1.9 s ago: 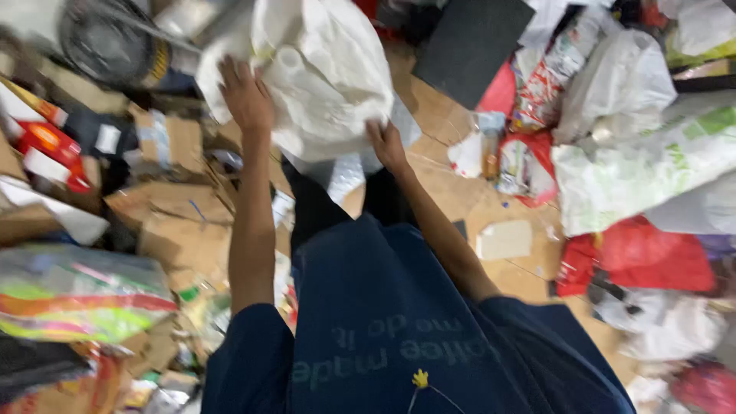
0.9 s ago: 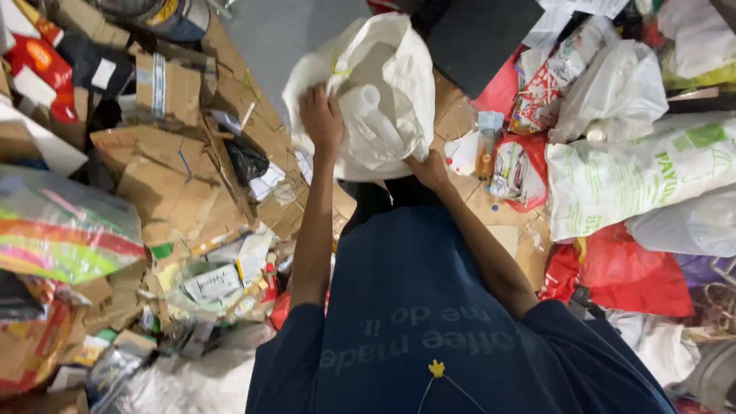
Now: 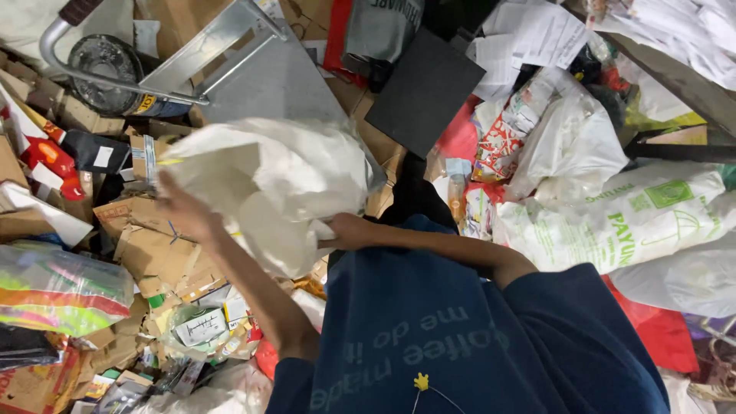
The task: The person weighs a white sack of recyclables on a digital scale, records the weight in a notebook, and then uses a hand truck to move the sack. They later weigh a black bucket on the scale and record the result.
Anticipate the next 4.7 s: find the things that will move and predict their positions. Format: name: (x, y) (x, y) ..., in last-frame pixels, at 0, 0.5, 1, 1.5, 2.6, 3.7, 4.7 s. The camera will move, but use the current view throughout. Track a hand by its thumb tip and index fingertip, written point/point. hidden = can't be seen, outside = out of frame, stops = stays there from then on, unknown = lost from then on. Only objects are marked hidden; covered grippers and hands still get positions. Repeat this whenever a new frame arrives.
white woven sack: (274, 190) (330, 99) (446, 28) (464, 31) (456, 50) (435, 22) (447, 4)
left hand: (160, 173)/(185, 187) (233, 1)/outside outside outside (364, 24)/(353, 15) (414, 24)/outside (434, 12)/outside
right hand: (318, 247)/(315, 228) (359, 215)/(361, 203) (423, 125)/(430, 117) (459, 120)/(460, 105) (592, 49)/(664, 20) (447, 72)/(470, 22) (440, 54)/outside

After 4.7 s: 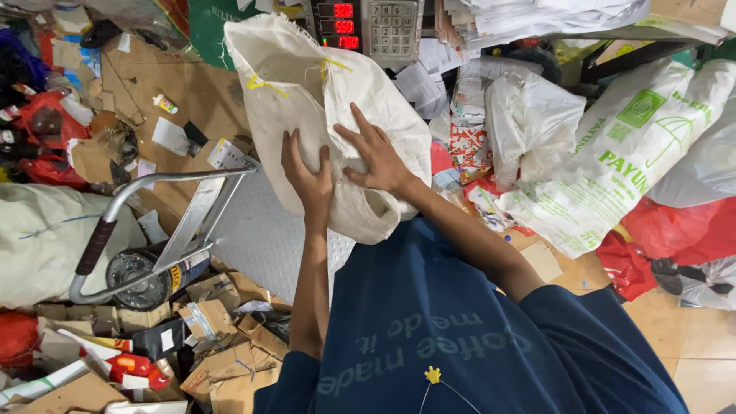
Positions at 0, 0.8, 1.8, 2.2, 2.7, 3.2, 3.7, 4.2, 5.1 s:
white woven sack: (333, 124) (328, 139) (335, 148) stops
left hand: (325, 147)/(296, 129) (314, 155)/(293, 142) (387, 73)/(368, 29) (384, 76)/(369, 37) (391, 77)/(370, 35) (386, 67)/(374, 32) stops
right hand: (348, 175)/(337, 125) (354, 184)/(354, 116) (400, 64)/(412, 9) (403, 61)/(416, 4) (397, 74)/(411, 21) (395, 63)/(393, 15) (399, 74)/(385, 24) (406, 62)/(415, 10) (411, 55)/(418, 6)

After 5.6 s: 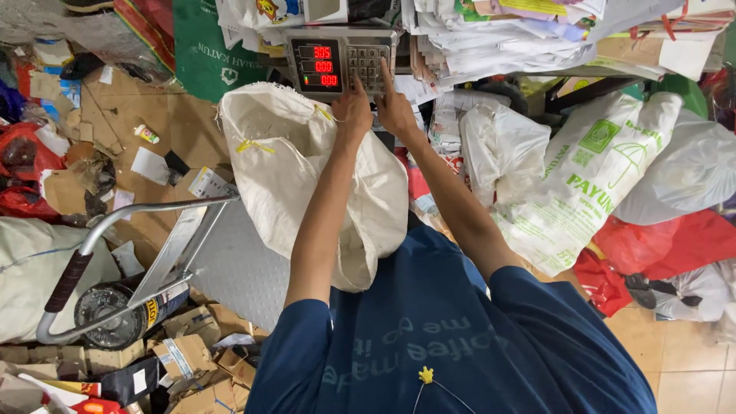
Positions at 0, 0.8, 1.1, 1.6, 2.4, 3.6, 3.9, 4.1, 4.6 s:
left hand: (364, 110)/(353, 73) (366, 108)/(348, 61) (364, 108)/(348, 60) (366, 108)/(351, 66) (372, 112)/(356, 72) (355, 105)/(348, 78) (362, 116)/(347, 82) (361, 117)/(347, 84) (350, 90)/(344, 79)
right hand: (378, 100)/(391, 57) (373, 113)/(382, 72) (368, 113)/(367, 69) (381, 124)/(379, 79) (375, 126)/(382, 82) (375, 103)/(359, 60) (365, 126)/(360, 89) (368, 130)/(364, 89) (351, 61)/(350, 22)

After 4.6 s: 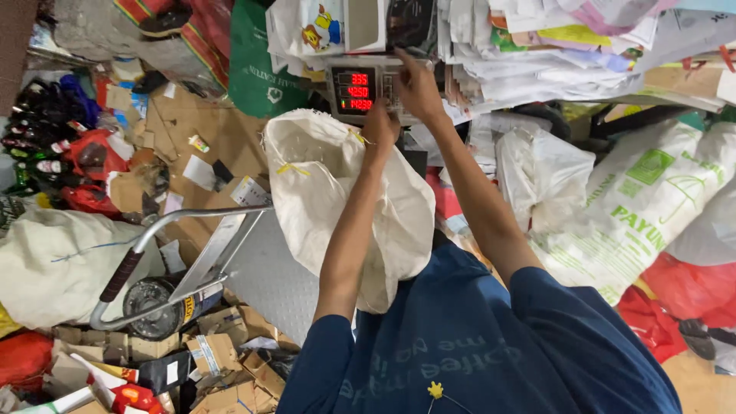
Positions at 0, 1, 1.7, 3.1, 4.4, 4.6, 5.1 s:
small lined notebook: (365, 25) (372, 1) (424, 125) (438, 190) (466, 190) (463, 191) (458, 188)
blue pencil: hidden hidden (478, 109) (442, 170) (490, 248) (487, 246) (487, 239)
left hand: (392, 111)/(386, 101) (356, 8)/(348, 6) (413, 159)/(396, 131) (379, 173)/(430, 161) (407, 196)/(439, 182) (413, 208)/(443, 183) (409, 206)/(434, 182)
right hand: (395, 84)/(397, 48) (383, 20)/outside (438, 159)/(450, 125) (440, 164)/(437, 152) (428, 211)/(447, 221) stops

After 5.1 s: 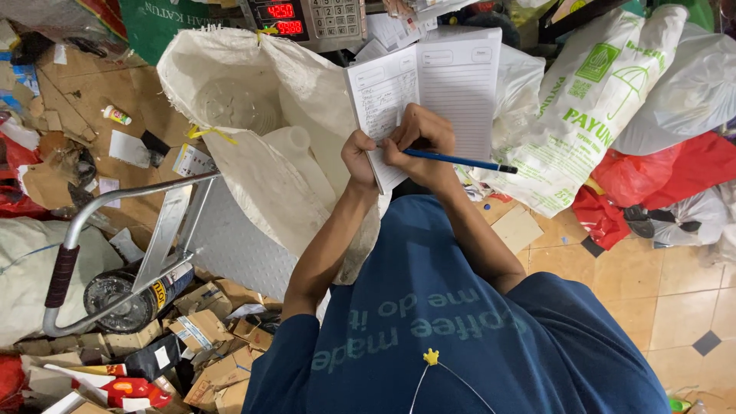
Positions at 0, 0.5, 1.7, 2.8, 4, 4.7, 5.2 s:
small lined notebook: (420, 106) (419, 105) (417, 107) (409, 106) (406, 106) (400, 114) (401, 117)
blue pencil: (458, 160) (458, 160) (457, 164) (453, 157) (449, 145) (451, 164) (455, 169)
left hand: (369, 141)/(392, 109) (369, 139)/(394, 112) (365, 138)/(393, 102) (361, 136)/(388, 107) (359, 131)/(383, 102) (352, 138)/(378, 111) (352, 135)/(383, 119)

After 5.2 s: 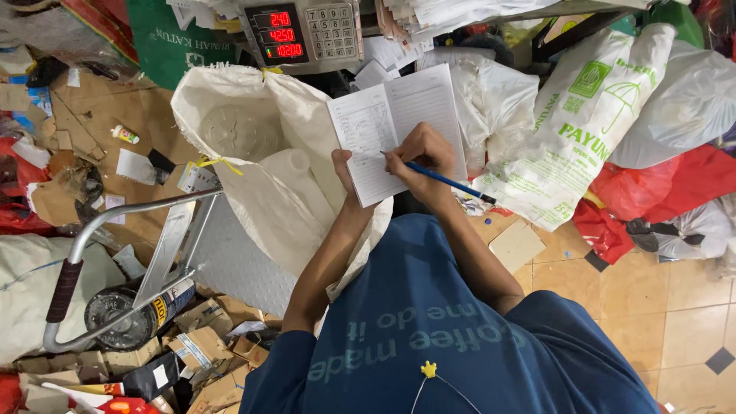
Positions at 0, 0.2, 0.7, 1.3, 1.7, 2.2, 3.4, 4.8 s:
small lined notebook: (393, 132) (397, 136) (394, 133) (394, 131) (393, 130) (393, 128) (395, 128) (413, 125)
blue pencil: (443, 179) (443, 181) (448, 180) (445, 177) (443, 178) (448, 175) (451, 179) (489, 188)
left hand: (346, 150)/(376, 134) (349, 152)/(377, 141) (349, 153)/(378, 137) (349, 152)/(378, 128) (349, 153)/(378, 127) (349, 152)/(375, 126) (351, 149)/(377, 126) (365, 148)/(403, 129)
right hand: (388, 151)/(408, 162) (386, 158)/(408, 166) (393, 160)/(414, 170) (396, 152)/(415, 163) (395, 150)/(414, 160) (399, 148)/(417, 159) (406, 146)/(425, 160) (436, 146)/(455, 164)

